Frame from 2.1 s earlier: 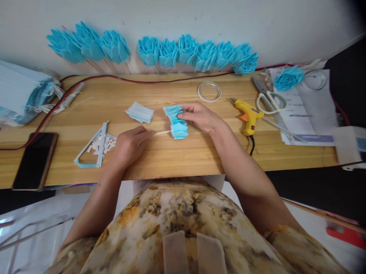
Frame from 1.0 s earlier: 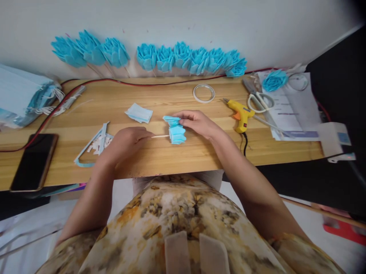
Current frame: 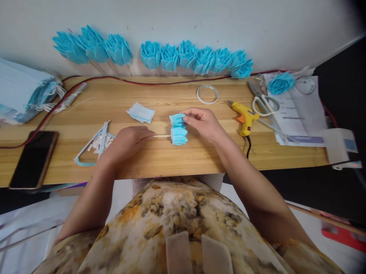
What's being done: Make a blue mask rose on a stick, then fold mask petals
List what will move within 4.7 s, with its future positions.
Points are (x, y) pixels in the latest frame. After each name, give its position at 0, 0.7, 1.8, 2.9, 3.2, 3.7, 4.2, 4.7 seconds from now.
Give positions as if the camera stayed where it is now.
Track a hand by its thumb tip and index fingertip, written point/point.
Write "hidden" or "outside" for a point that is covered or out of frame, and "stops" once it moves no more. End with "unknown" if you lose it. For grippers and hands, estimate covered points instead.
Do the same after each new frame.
left hand: (148, 135)/(155, 138) (152, 136)/(155, 139) (163, 140)/(170, 134) (163, 138)/(172, 136) (164, 139)/(170, 136) (162, 138)/(164, 138) (158, 133)/(160, 132) (161, 137)/(160, 145)
right hand: (181, 119)/(177, 117) (181, 126)/(176, 124) (184, 126)/(178, 125) (186, 134)/(177, 133) stops

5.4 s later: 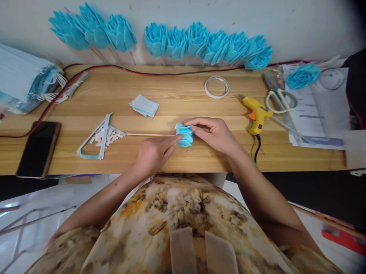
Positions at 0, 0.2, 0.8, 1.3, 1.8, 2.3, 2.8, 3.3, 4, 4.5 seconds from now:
blue mask rose on a wooden stick: (185, 136) (185, 136) (185, 135) (184, 134) (185, 135) (185, 135) (184, 135) (192, 128) (190, 127) (193, 128)
left hand: (175, 144)/(183, 138) (175, 143)/(183, 137) (175, 144)/(183, 136) (173, 140)/(179, 134) (168, 134)/(173, 131) (163, 132)/(166, 132) (163, 133)/(167, 134) (170, 127)/(183, 112) (173, 124)/(182, 119) (176, 125)/(184, 119)
right hand: (191, 128)/(182, 126) (192, 129)/(182, 128) (197, 130)/(183, 133) (199, 130)/(183, 133) (196, 133)/(185, 135) (198, 134)/(184, 132) (191, 133)/(184, 136) (197, 121)/(191, 119) (203, 145)/(192, 107) (192, 138)/(189, 121)

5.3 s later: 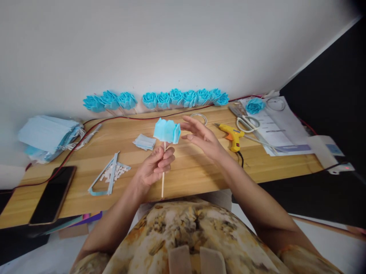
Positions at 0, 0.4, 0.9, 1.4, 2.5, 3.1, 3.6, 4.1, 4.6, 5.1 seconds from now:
blue mask rose on a wooden stick: (167, 132) (172, 136) (167, 130) (174, 128) (173, 128) (173, 137) (175, 144) (154, 130) (169, 139) (194, 123)
left hand: (165, 149)/(166, 150) (173, 149)/(171, 153) (171, 141)/(173, 146) (175, 141)/(180, 144) (174, 137)/(167, 153) (173, 144)/(170, 150) (178, 144)/(171, 152) (169, 137)/(170, 140) unknown
right hand: (185, 136)/(181, 118) (181, 137)/(177, 119) (188, 121)/(182, 112) (178, 129)/(179, 110) (171, 132)/(183, 105) (178, 152)/(187, 106) (169, 160)/(175, 119) (180, 145)/(178, 115) (170, 143)/(166, 142) (185, 132)/(180, 137)

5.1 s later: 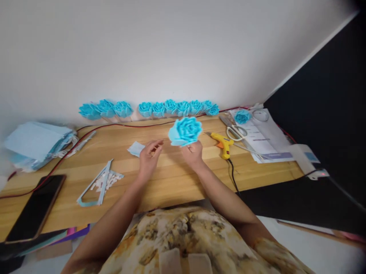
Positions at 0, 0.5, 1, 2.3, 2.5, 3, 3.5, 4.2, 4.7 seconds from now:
blue mask rose on a wooden stick: (186, 132) (165, 127) (160, 146) (155, 145) (153, 148) (154, 145) (152, 146) (156, 142) (149, 146)
left hand: (162, 146)/(163, 143) (152, 142)/(153, 136) (169, 174)/(136, 123) (164, 165)/(129, 123) (165, 162)/(131, 123) (163, 162)/(130, 123) (163, 164)/(133, 123) (161, 164)/(127, 123) (158, 161)/(127, 121)
right hand: (178, 140)/(174, 145) (168, 142)/(165, 144) (166, 149)/(162, 152) (166, 148)/(162, 151) (165, 148)/(160, 150) (165, 148)/(161, 149) (164, 148)/(160, 149) (165, 146)/(164, 147) (164, 148)/(162, 150)

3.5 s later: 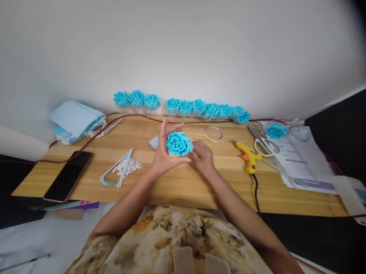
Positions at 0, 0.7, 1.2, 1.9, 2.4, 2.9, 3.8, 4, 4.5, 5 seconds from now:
blue mask rose on a wooden stick: (179, 145) (180, 140) (175, 143) (179, 142) (190, 133) (180, 145) (186, 123) (179, 140) (181, 136) (171, 145)
left hand: (191, 165)/(168, 119) (189, 165)/(162, 117) (187, 162)/(162, 115) (190, 159)/(171, 118) (183, 143)/(182, 147) (191, 150)/(181, 150) (184, 144)/(183, 142) (186, 148)/(179, 151) (169, 151)/(158, 114) (184, 164)/(152, 114)

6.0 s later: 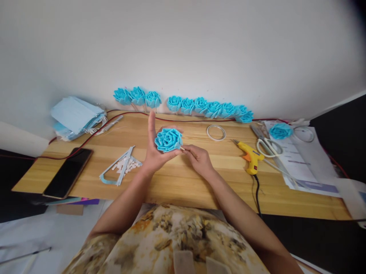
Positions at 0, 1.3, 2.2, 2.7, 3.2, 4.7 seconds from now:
blue mask rose on a wooden stick: (169, 140) (173, 141) (177, 137) (192, 128) (185, 139) (192, 138)
left hand: (183, 153)/(158, 109) (180, 163)/(155, 108) (183, 163)/(160, 111) (185, 154)/(166, 113) (189, 150)/(183, 148) (189, 147)/(187, 149)

